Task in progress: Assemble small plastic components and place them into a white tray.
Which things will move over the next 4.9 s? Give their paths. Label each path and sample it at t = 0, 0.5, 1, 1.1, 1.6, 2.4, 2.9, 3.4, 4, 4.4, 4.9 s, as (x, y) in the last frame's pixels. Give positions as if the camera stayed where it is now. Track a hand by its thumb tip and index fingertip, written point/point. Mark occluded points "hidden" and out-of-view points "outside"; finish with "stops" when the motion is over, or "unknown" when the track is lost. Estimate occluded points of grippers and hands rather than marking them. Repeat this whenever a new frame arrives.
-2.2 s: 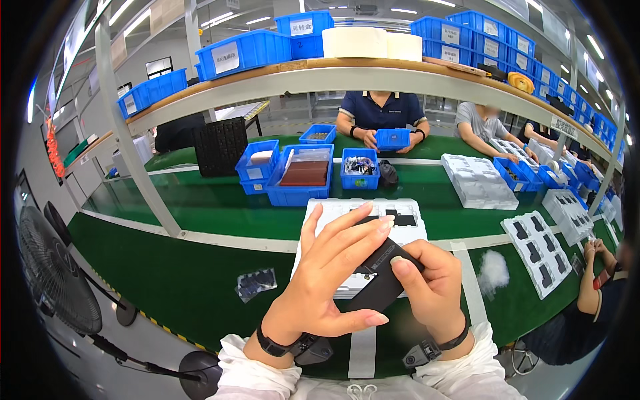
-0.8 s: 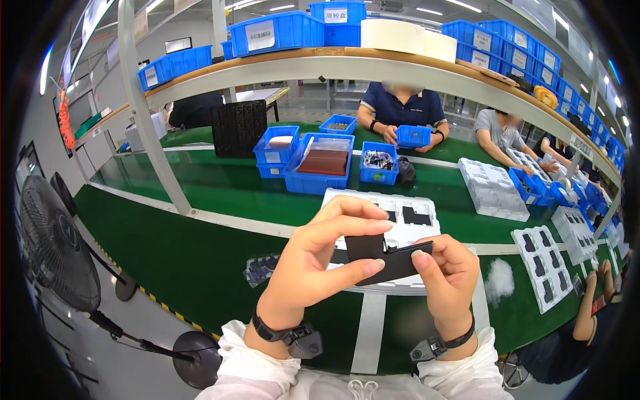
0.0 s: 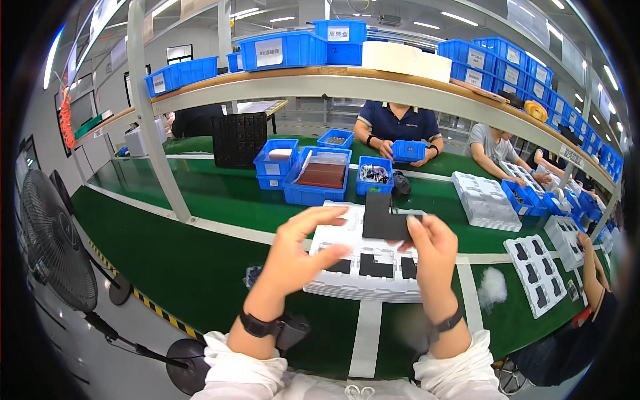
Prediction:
black L-shaped component: (387, 222) (349, 216) (348, 219) (348, 219) (341, 220) stops
black L-shaped component: (379, 225) (379, 225) (379, 225) (379, 225) (379, 225) (379, 225) (379, 225) (379, 225) (379, 222) (383, 234) (388, 320)
clear sheet with black adhesive strips: (254, 276) (254, 276) (267, 272) (267, 272) (319, 291) (387, 327) (367, 329) (359, 330) stops
clear protective film: hidden hidden hidden hidden hidden (400, 327) (490, 295) hidden hidden hidden hidden
left hand: (348, 243)/(344, 218) (289, 279)/(280, 253) (290, 279)/(286, 259) (289, 276)/(287, 258) (346, 299)/(350, 261) (390, 325)/(397, 290) (366, 327)/(372, 308) (364, 311)/(365, 304) (360, 292)/(358, 291) (354, 284)/(354, 281) (374, 302)/(388, 296)
right hand: (410, 219)/(403, 222) (358, 212)/(359, 214) (356, 215)/(366, 222) (356, 216)/(366, 225) (351, 282)/(355, 280) (412, 320)/(411, 317) (495, 294)/(494, 291) (442, 250)/(440, 247) (390, 231)/(396, 224) (401, 233)/(406, 233) (413, 320)/(410, 318)

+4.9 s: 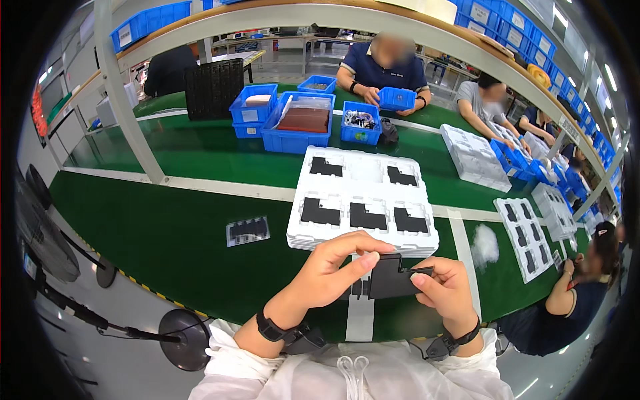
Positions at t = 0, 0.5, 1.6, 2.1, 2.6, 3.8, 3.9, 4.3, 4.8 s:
black L-shaped component: (394, 281) (391, 291) (389, 293) (384, 296) (389, 293) (392, 295) (389, 295) (387, 297) hidden
left hand: (372, 259)/(386, 251) (371, 273)/(389, 266) (358, 274)/(380, 268) (347, 275)/(366, 277) (371, 309)/(375, 225) (342, 321)/(362, 301) (341, 322)/(361, 300) (338, 331)/(359, 311) unknown
right hand: (413, 278)/(408, 276) (407, 290)/(403, 290) (407, 288)/(404, 289) (403, 293)/(400, 294) (408, 289)/(405, 292) (390, 327)/(384, 293) (389, 328)/(383, 296) (389, 329)/(383, 300) unknown

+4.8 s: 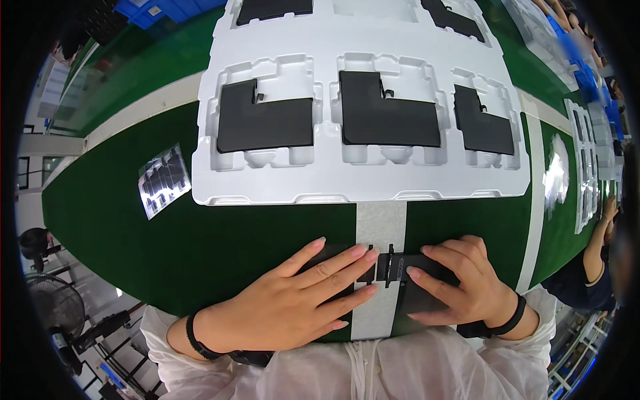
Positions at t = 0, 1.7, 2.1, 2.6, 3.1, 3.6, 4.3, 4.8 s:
black L-shaped component: hidden (421, 283) (420, 279) (420, 276) (452, 284) hidden hidden hidden
clear sheet with black adhesive strips: (355, 263) (355, 263) (355, 263) (344, 256) (339, 255) (346, 244) stops
black adhesive strip: (386, 266) (386, 266) (386, 266) (386, 266) (432, 267) (552, 386) hidden hidden

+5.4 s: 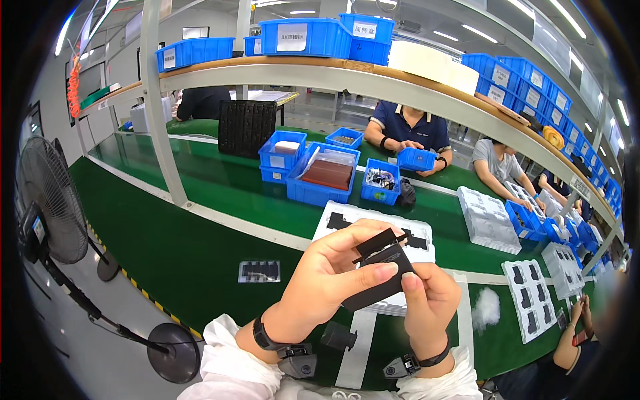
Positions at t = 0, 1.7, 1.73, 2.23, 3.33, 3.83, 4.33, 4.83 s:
black L-shaped component: (379, 277) (392, 303) (392, 304) (399, 301) (398, 301) (401, 302) (404, 300) (402, 279)
black adhesive strip: (377, 243) (422, 279) (422, 279) (415, 283) (412, 275) (412, 278) (417, 274) (393, 247)
left hand: (391, 274)/(396, 237) (381, 312)/(422, 275) (381, 312)/(423, 274) (379, 303)/(426, 265) (381, 314)/(415, 251) (383, 308)/(422, 249) (390, 338)/(422, 258) (401, 289)/(417, 240)
right hand: (402, 276)/(398, 270) (425, 291)/(434, 288) (425, 291)/(433, 289) (427, 289)/(436, 291) (422, 298)/(430, 291) (421, 300)/(431, 294) (409, 289)/(466, 250) (421, 264)/(409, 261)

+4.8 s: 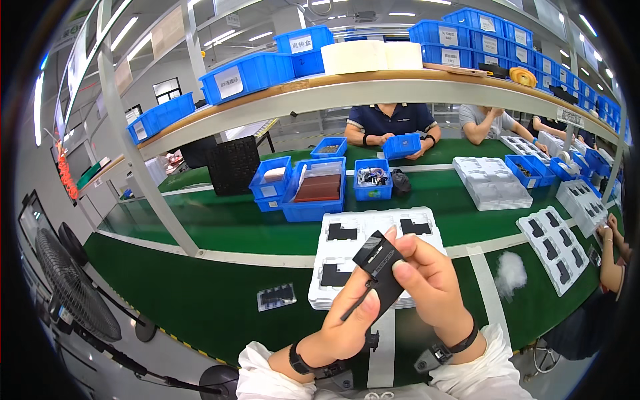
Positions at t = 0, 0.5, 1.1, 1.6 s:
black L-shaped component: (381, 277) (381, 285) (387, 289) (388, 308)
left hand: (373, 289)/(390, 235) (378, 325)/(379, 232) (408, 332)/(385, 246) (366, 299)/(356, 242)
right hand: (399, 258)/(387, 257) (396, 266)/(389, 268) (395, 273)/(393, 274) (381, 273)/(370, 305)

